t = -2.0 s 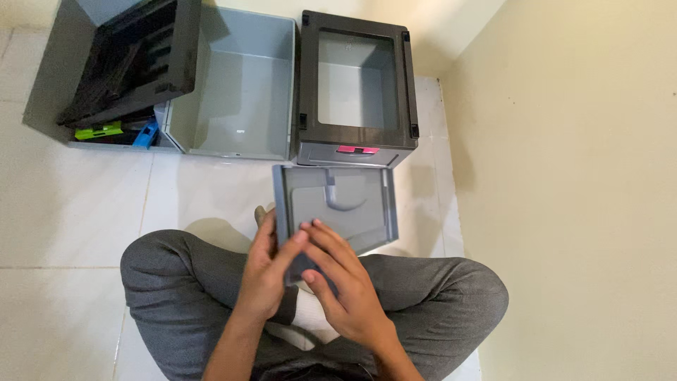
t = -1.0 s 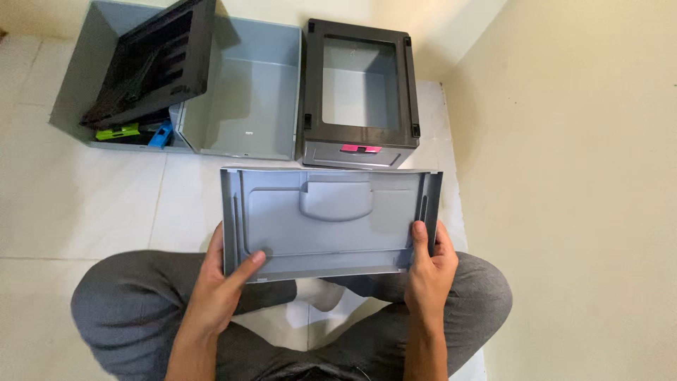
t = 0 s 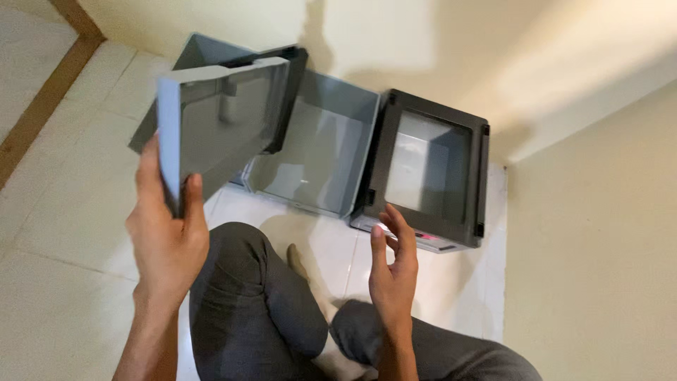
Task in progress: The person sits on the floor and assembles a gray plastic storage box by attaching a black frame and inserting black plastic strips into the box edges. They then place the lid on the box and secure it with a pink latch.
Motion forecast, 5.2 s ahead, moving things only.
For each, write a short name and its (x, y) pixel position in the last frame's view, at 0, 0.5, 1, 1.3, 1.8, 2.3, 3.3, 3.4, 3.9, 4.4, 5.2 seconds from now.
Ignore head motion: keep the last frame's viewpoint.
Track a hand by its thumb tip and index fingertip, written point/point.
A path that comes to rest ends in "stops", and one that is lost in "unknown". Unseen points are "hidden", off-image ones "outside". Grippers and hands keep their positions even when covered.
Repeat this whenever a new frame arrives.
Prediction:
gray plastic drawer front panel: (224, 125) (202, 89) (225, 94) (237, 96) (237, 99) (234, 111) stops
left hand: (194, 183)/(158, 137) (183, 127)/(170, 88) (218, 118)/(220, 81) (240, 129)/(239, 89) (252, 119)/(237, 92) (345, 194)/(341, 169) (385, 219)/(371, 185) (385, 219)/(370, 184) (383, 219)/(366, 183) (381, 218)/(364, 184) (383, 212)/(366, 182)
right hand: (377, 228)/(389, 206) (264, 167)/(272, 140) (243, 138)/(248, 111) (255, 129)/(260, 104) (286, 142)/(287, 123) (379, 214)/(400, 183) (467, 208)/(483, 207) (465, 208)/(482, 211) (474, 212)/(480, 208) stops

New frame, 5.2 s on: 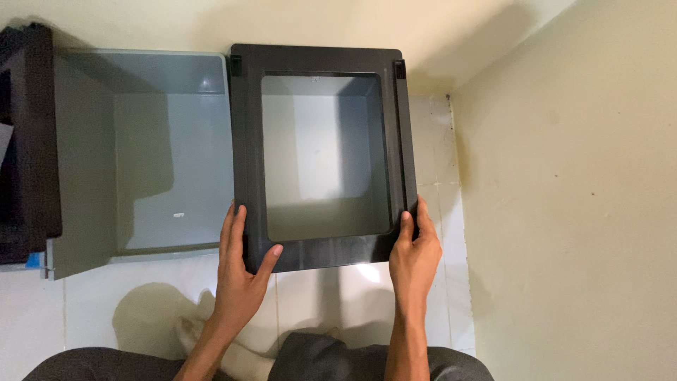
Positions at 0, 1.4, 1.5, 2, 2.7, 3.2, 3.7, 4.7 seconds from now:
black rectangular plastic frame: (325, 156) (321, 159) (321, 160) (322, 154) (321, 153) (322, 190) (260, 287) (228, 320)
left hand: (277, 249)/(242, 208) (256, 246)/(241, 212) (255, 246)/(242, 211) (258, 246)/(246, 214) (249, 254)/(235, 223) (218, 316)/(174, 246) (171, 358)/(123, 305) outside/(95, 346)
right hand: (409, 214)/(418, 198) (407, 219)/(417, 203) (406, 217)/(418, 200) (407, 218)/(418, 199) (412, 222)/(423, 204) (413, 290)/(436, 258) (383, 347)/(405, 309) (390, 347)/(394, 308)

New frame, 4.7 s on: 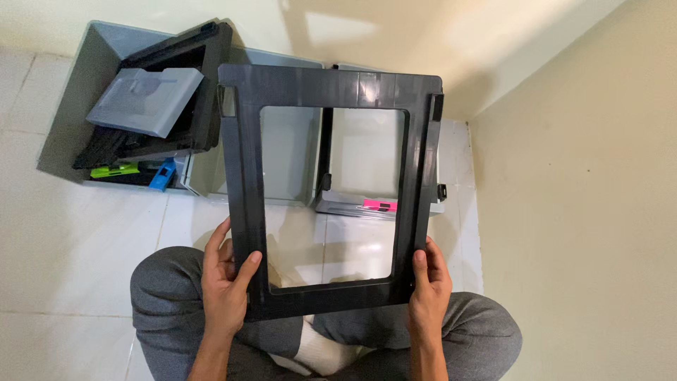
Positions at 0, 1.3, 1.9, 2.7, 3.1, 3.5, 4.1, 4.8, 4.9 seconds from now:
black rectangular plastic frame: (330, 193) (351, 173) (299, 197) (318, 217) (319, 215) (303, 203) (212, 144) (177, 86) (176, 84)
left hand: (258, 254)/(232, 218) (342, 313)/(347, 246) (258, 261)/(260, 229) (229, 243)/(248, 224) (227, 243)/(246, 225) (206, 240)/(227, 220) (121, 216)/(156, 206) (138, 152)/(157, 149) (140, 147)/(157, 147)
right hand: (421, 252)/(421, 237) (352, 322)/(378, 284) (349, 280)/(355, 253) (403, 263)/(391, 269) (406, 262)/(393, 270) (398, 249)/(389, 249) (287, 236)/(291, 211) (219, 98)/(219, 84) (216, 90)/(216, 76)

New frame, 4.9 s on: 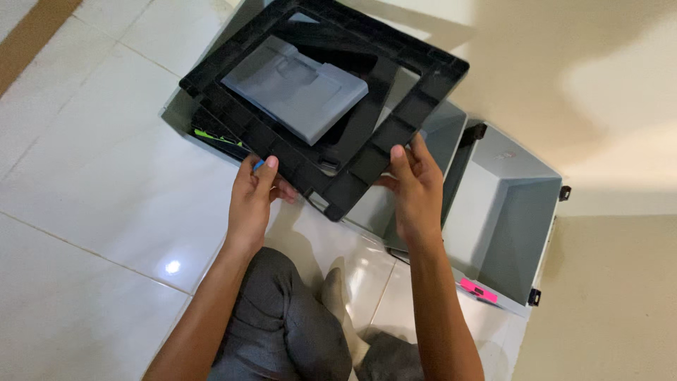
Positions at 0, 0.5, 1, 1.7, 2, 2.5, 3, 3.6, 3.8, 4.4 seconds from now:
black rectangular plastic frame: (324, 95) (321, 86) (293, 91) stops
black plastic support strip: (534, 297) (534, 297) (534, 297) (534, 297) (534, 297) (534, 297) (532, 316) (531, 316) (538, 317) (561, 325)
left hand: (271, 158)/(276, 154) (276, 142)/(279, 148) (276, 156)/(285, 164) (454, 323)/(443, 317) (500, 355)/(493, 341) (518, 326)/(518, 304) (514, 323)/(521, 302) (515, 322)/(521, 301) (516, 323)/(522, 302) (518, 321)/(522, 309)
right hand: (397, 146)/(393, 123) (394, 107)/(385, 90) (391, 149)/(390, 132) (507, 327)/(504, 303) (545, 346)/(549, 323) (527, 328)/(535, 302) (526, 324)/(528, 302) (527, 326)/(527, 303) (533, 326)/(534, 304) (564, 339)/(572, 318)

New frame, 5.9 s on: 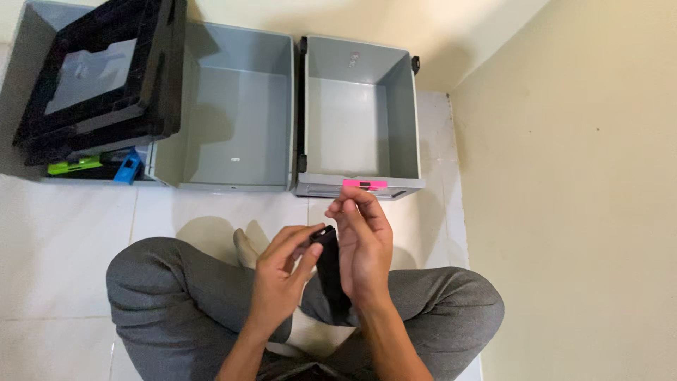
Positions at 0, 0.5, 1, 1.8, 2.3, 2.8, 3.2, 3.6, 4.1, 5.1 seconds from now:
black plastic support strip: (330, 271) (290, 232) (297, 225) (296, 224) (258, 214) (228, 205) (176, 171) (110, 133) (80, 86) (44, 77)
left hand: (320, 249)/(323, 225) (264, 197)/(266, 174) (278, 228)/(275, 205) (271, 247)/(269, 223) (234, 243)/(232, 213) (196, 227)/(190, 199) (165, 210)/(143, 175) (88, 162)/(57, 141) (50, 103)/(27, 97) (60, 122)/(33, 106)
right hand: (347, 203)/(342, 190) (319, 247)/(289, 241) (319, 245)/(288, 240) (286, 282)/(295, 232) (256, 271)/(264, 225) (224, 260)/(229, 213) (177, 226)/(173, 180) (121, 196)/(95, 154) (96, 118)/(68, 88) (131, 139)/(108, 107)

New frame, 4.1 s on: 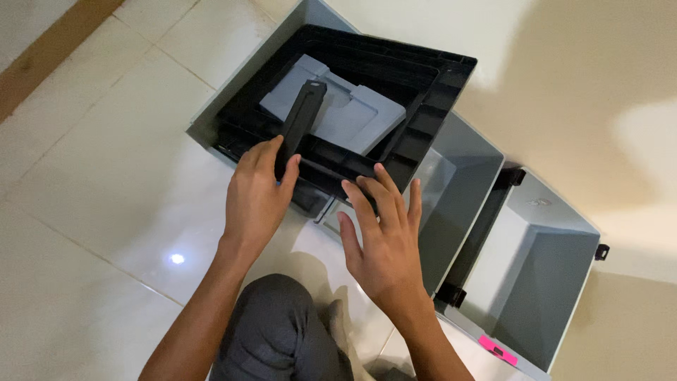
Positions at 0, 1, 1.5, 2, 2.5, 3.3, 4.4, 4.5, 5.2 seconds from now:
black plastic support strip: (299, 125) (269, 96) stops
left hand: (295, 159)/(276, 138) (320, 214)/(303, 181) outside/(452, 336) (466, 347)/(467, 320) (463, 340)/(469, 312) (449, 321)/(452, 293) (447, 320)/(444, 293) (448, 320)/(443, 292) (456, 316)/(456, 287)
right hand: (343, 216)/(346, 184) (378, 275)/(387, 241) outside/(495, 350) outside/(509, 350) outside/(510, 347) (462, 331)/(473, 300) (461, 325)/(466, 297) (461, 324)/(467, 296) (473, 322)/(485, 290)

